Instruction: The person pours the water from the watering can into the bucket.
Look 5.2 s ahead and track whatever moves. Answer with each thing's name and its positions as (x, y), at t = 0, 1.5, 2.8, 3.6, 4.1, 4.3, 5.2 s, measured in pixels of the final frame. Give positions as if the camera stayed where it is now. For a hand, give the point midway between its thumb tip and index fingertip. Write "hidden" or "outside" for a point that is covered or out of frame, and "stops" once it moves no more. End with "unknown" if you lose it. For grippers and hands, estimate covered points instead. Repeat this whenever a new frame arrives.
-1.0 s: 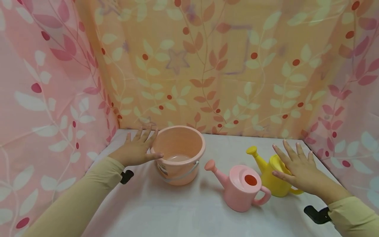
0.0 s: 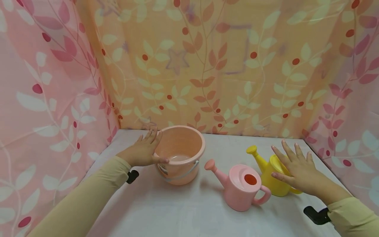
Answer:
right hand: (272, 160) (264, 166) (258, 179) (257, 189) (259, 194) stops

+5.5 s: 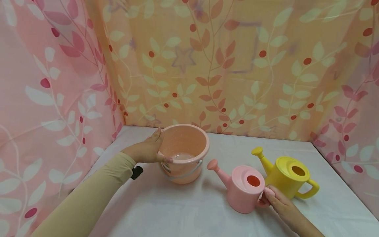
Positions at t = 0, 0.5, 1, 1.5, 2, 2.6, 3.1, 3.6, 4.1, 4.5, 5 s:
pink watering can: (245, 189) (243, 188) (244, 187) (250, 181) (255, 176) (257, 169) (255, 163) (251, 155) (245, 150) (239, 147) (234, 142)
right hand: (263, 195) (263, 190) (263, 188) (270, 182) (275, 177) (279, 170) (278, 164) (274, 156) (267, 149) (261, 144) (257, 138)

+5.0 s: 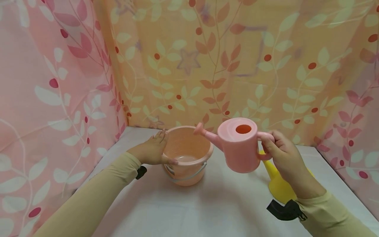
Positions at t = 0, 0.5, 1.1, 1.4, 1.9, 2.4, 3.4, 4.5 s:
right hand: (264, 141) (258, 140) (253, 135) stops

